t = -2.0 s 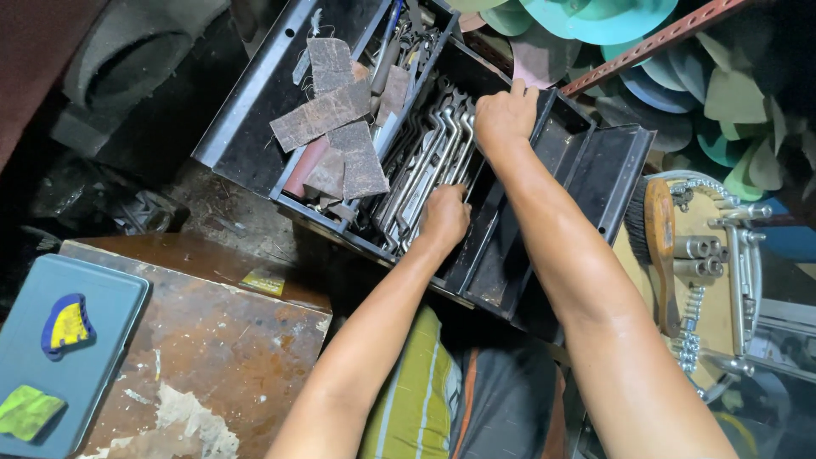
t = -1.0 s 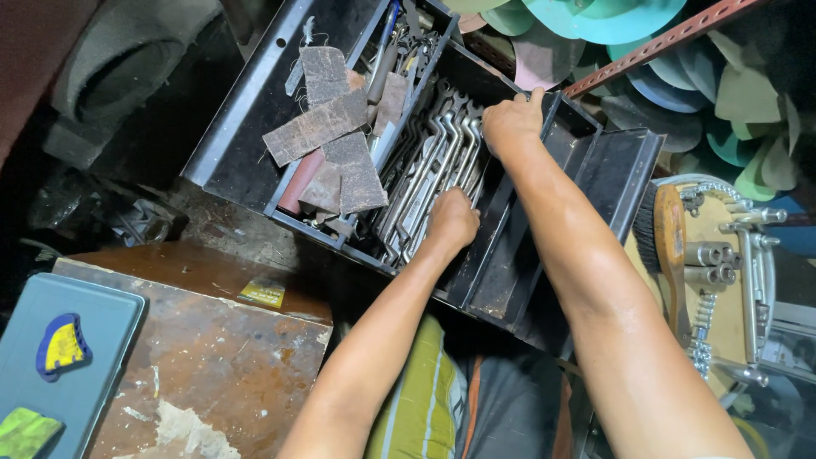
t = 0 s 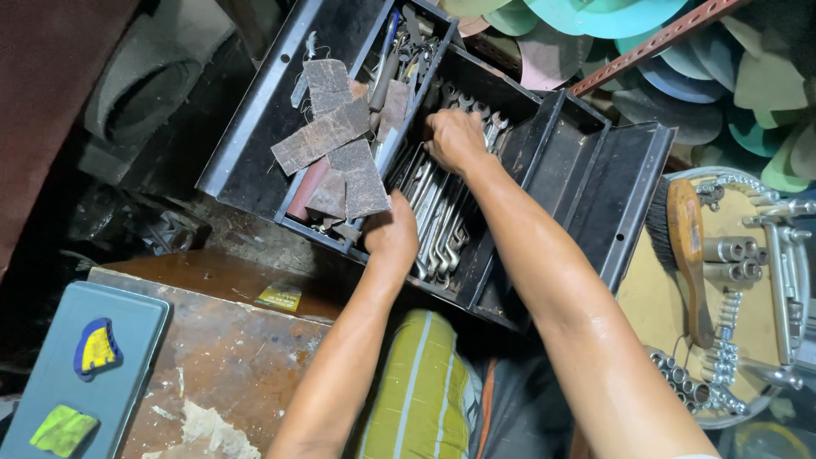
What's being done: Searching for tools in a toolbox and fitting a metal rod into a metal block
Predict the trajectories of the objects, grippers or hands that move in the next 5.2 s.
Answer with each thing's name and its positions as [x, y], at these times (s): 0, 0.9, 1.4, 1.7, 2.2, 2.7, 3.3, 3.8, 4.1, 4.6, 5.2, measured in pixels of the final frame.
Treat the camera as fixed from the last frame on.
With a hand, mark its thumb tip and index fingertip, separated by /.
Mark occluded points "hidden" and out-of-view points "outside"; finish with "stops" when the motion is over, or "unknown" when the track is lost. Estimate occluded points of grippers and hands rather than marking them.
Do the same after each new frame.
small thin hex key: hidden hidden [411, 146] [415, 150] hidden hidden hidden hidden [421, 285] [303, 430] hidden
left hand: [397, 222]/[400, 221] [402, 221]/[396, 200] [392, 199]/[393, 183] [397, 197]/[396, 189] [398, 209]/[400, 204] [396, 206]/[394, 204] [395, 202]/[398, 203] [427, 237]/[422, 221] [415, 309]/[410, 285] [313, 438]/[306, 414] outside
right hand: [430, 145]/[432, 139] [425, 136]/[423, 128] [430, 130]/[429, 117] [426, 129]/[431, 118] [428, 143]/[428, 128] [428, 148]/[423, 143] [424, 154]/[419, 147] [442, 201]/[438, 186] [426, 287]/[421, 269] [317, 451]/[310, 426] outside

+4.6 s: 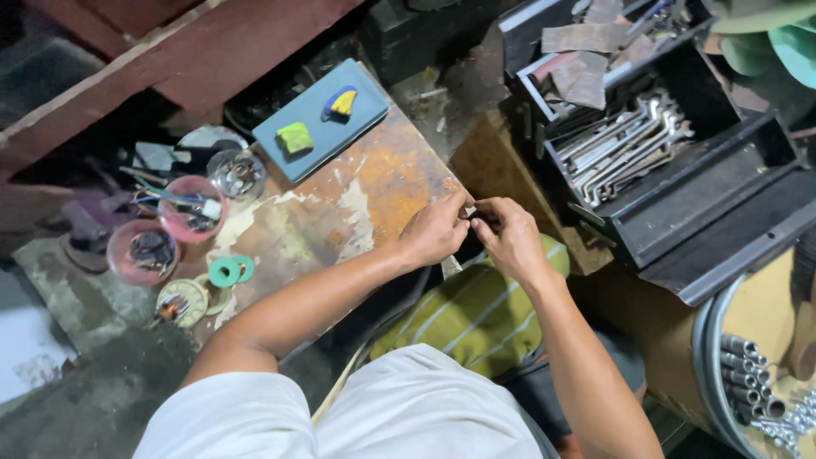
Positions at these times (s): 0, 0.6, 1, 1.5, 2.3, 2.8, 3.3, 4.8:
green hex key holder block with holes: [294, 139] [294, 139] [294, 139] [295, 141] [512, 233] [631, 340] [687, 405] outside
left hand: [465, 225]/[469, 208] [319, 199]/[314, 184] [294, 166]/[272, 134] [300, 160]/[283, 124] [504, 256]/[496, 219] [609, 349]/[619, 311] [669, 441]/[686, 382] outside
right hand: [474, 224]/[477, 207] [357, 222]/[352, 200] [331, 201]/[323, 179] [335, 200]/[328, 178] [504, 260]/[523, 216] [627, 369]/[660, 333] [668, 428]/[716, 408] outside

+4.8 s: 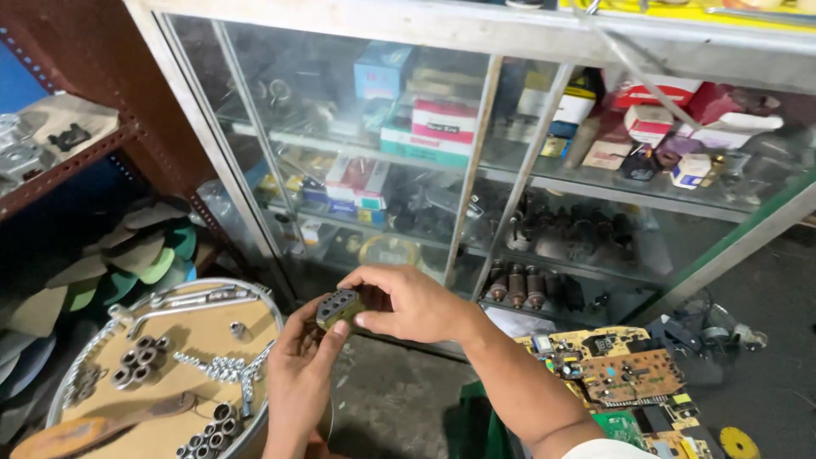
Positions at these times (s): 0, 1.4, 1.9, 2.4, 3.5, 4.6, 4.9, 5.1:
green hex key holder block with holes: [339, 309] [365, 195] [274, 286] [196, 431] outside hidden hidden hidden
left hand: [341, 332]/[333, 301] [358, 229]/[348, 186] [277, 306]/[259, 273] [207, 453]/[168, 427] outside unknown
right hand: [365, 320]/[346, 292] [391, 211]/[375, 179] [302, 293]/[288, 265] [231, 422]/[213, 395] outside unknown

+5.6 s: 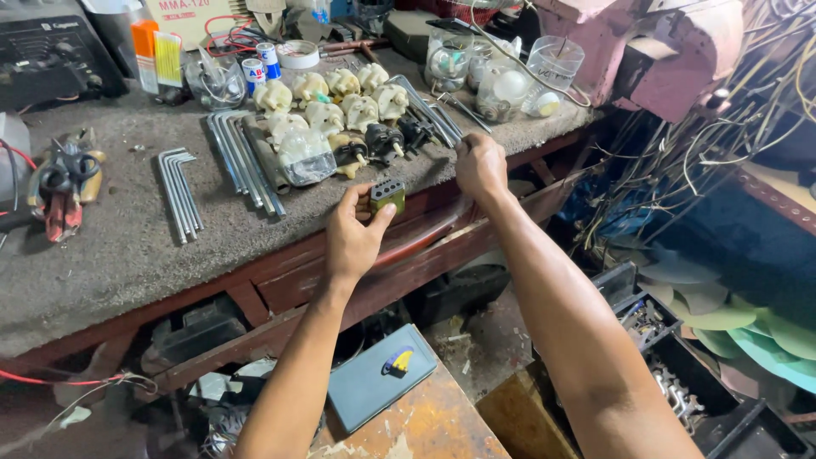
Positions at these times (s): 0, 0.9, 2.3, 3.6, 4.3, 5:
green hex key holder block with holes: [388, 198] [385, 192] [422, 221] outside outside outside
large L-shaped steel hex key: [428, 112] [446, 96] [488, 155] outside outside outside
left hand: [395, 211]/[380, 189] [394, 200]/[381, 185] [428, 235]/[420, 203] outside outside outside
right hand: [459, 146]/[456, 148] [477, 132]/[464, 143] [525, 218]/[513, 205] outside outside unknown

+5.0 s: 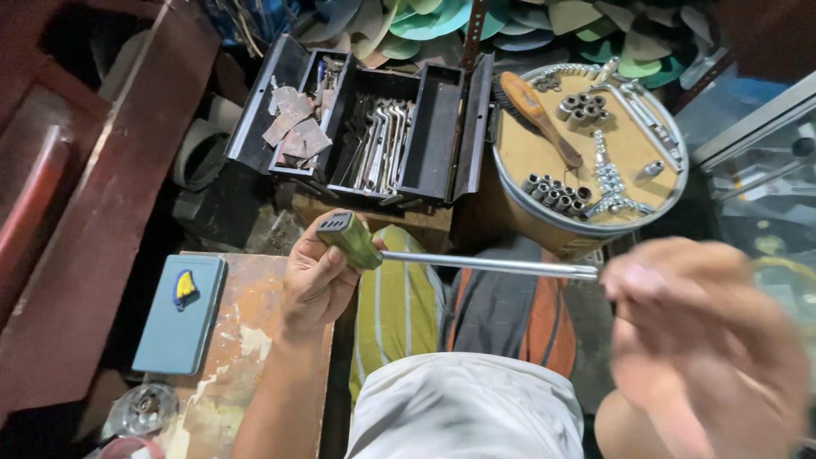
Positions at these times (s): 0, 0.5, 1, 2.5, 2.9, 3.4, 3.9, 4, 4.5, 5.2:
green hex key holder block with holes: [349, 240] [338, 243] [342, 247] [398, 256] [409, 237] [417, 253] [419, 255] [423, 257] [416, 265] [405, 241]
large L-shaped steel hex key: [482, 264] [483, 238] [485, 244] [450, 271] [488, 219] [538, 217] [533, 218] [523, 221] [484, 222] [415, 240]
left hand: [336, 255]/[344, 217] [321, 260]/[322, 218] [326, 261]/[328, 221] [403, 272]/[399, 237] [418, 256]/[406, 223] [425, 266]/[419, 237] [430, 268]/[426, 242] [435, 269]/[429, 243] [437, 275]/[435, 247] [415, 255]/[403, 225]

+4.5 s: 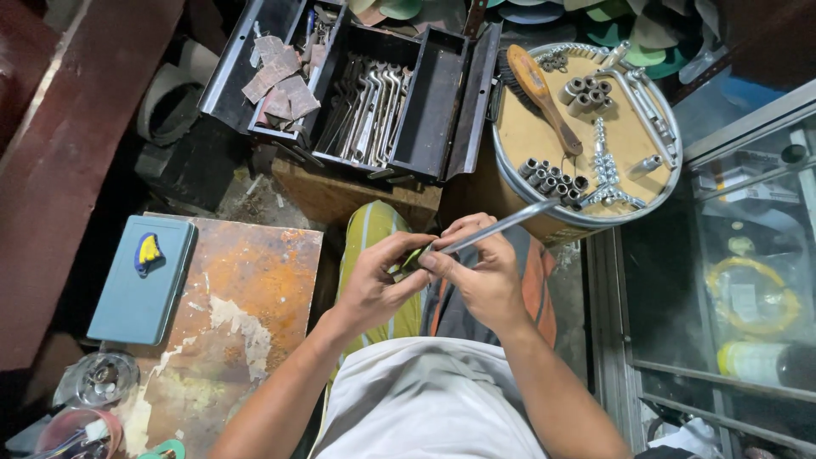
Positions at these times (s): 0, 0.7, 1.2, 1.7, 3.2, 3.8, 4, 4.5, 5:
green hex key holder block with holes: [412, 260] [404, 234] [282, 204] [173, 217] [219, 288] [120, 286] [120, 286] hidden hidden
large L-shaped steel hex key: [495, 228] [420, 239] [274, 206] [170, 243] [224, 282] [149, 270] [149, 270] hidden hidden
left hand: [432, 273]/[433, 243] [412, 249]/[402, 216] [304, 221]/[286, 193] [184, 219]/[175, 211] [215, 290]/[202, 304] outside outside outside outside
right hand: [425, 261]/[435, 245] [420, 257]/[427, 233] [316, 235]/[309, 186] [240, 261]/[234, 227] [263, 272]/[259, 266] outside outside outside outside

